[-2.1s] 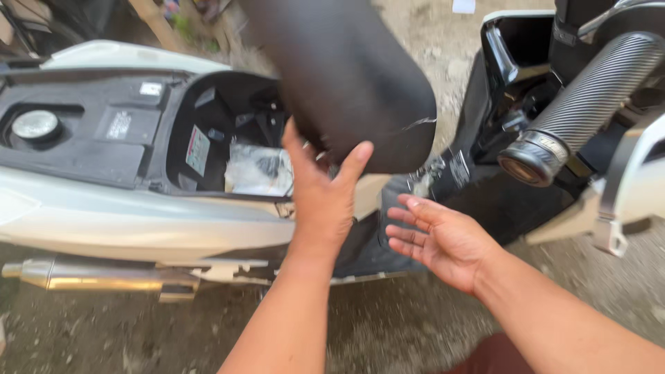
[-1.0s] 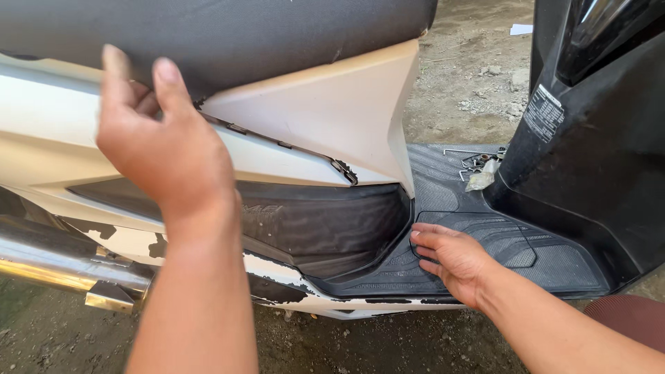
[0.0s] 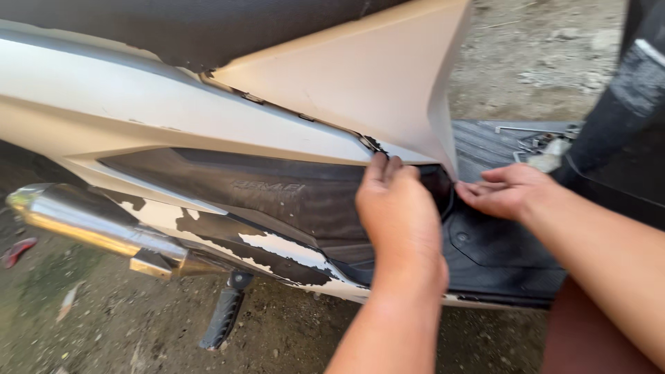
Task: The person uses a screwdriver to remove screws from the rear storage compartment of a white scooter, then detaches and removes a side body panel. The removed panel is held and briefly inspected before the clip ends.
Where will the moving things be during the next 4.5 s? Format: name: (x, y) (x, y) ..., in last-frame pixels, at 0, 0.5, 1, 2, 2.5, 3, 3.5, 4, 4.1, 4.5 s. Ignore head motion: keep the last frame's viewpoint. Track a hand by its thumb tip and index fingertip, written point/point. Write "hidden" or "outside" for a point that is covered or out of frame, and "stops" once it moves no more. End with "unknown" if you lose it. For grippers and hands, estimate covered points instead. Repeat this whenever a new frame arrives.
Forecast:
dark gray scooter seat: (187, 23) (187, 23) (187, 23) (187, 23) (187, 23) (187, 23) (187, 23) outside outside outside
white V-shaped body panel: (379, 83) (379, 83) (398, 80) (416, 87) (420, 77) (411, 75) (404, 74) stops
left hand: (406, 163)/(382, 147) (412, 166)/(390, 149) (427, 182)/(387, 144) (434, 163)/(398, 145) (439, 149)/(419, 147) (282, 67)/(243, 59) (197, 36)/(191, 35) outside/(180, 2) outside outside
right hand: (485, 175)/(467, 183) (471, 130)/(459, 139) (466, 147)/(452, 149) (481, 106)/(489, 87) (481, 16)/(471, 18) outside (519, 24)/outside outside outside outside

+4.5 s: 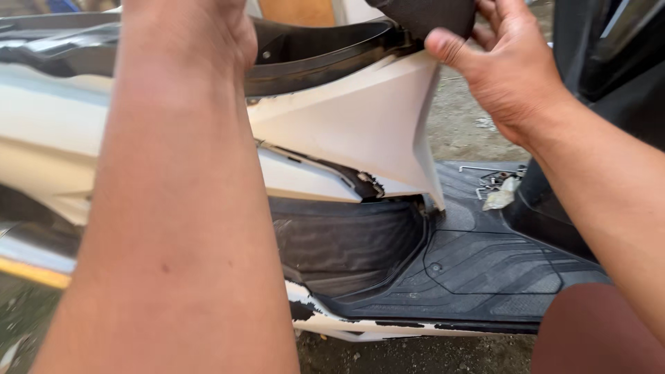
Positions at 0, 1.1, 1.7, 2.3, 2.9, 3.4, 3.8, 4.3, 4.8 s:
dark gray scooter seat: (421, 12) (213, 50) (206, 77) stops
white V-shaped body panel: (369, 130) (439, 165) (453, 158) (469, 201) (537, 277) outside hidden hidden hidden
left hand: (196, 2)/outside (399, 159)/(416, 130) (391, 138)/(414, 114) (459, 157)/(418, 131) (495, 230)/(460, 221) (592, 303)/(505, 264) unknown
right hand: (434, 39)/outside (419, 54)/(428, 3) (562, 79)/(517, 92) (553, 137)/(516, 121) (606, 160)/(574, 172) outside unknown

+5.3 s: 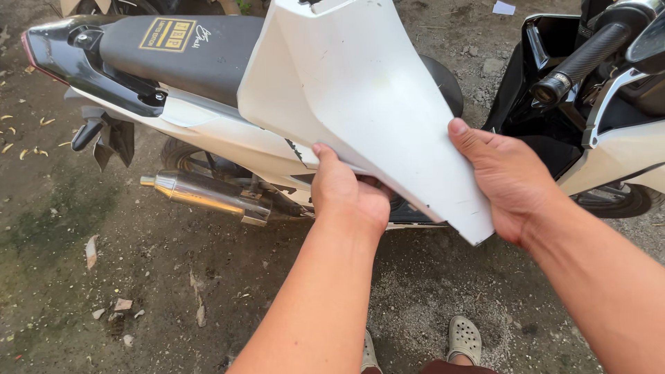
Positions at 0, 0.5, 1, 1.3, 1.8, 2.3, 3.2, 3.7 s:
white V-shaped body panel: (359, 99) (323, 148) (238, 194) (293, 231) (285, 205) (271, 210) (175, 161) outside
left hand: (312, 147)/(347, 137) (310, 206)/(334, 186) (363, 187)/(294, 202) (339, 270)/(298, 246) (303, 266)/(292, 241) (283, 257)/(281, 237) (162, 201)/(176, 186) outside
right hand: (454, 118)/(426, 139) (437, 221)/(425, 191) (418, 248)/(388, 230) (410, 308)/(387, 264) (370, 326)/(370, 301) (318, 324)/(316, 335) (187, 246)/(192, 263) (23, 164)/(70, 170)

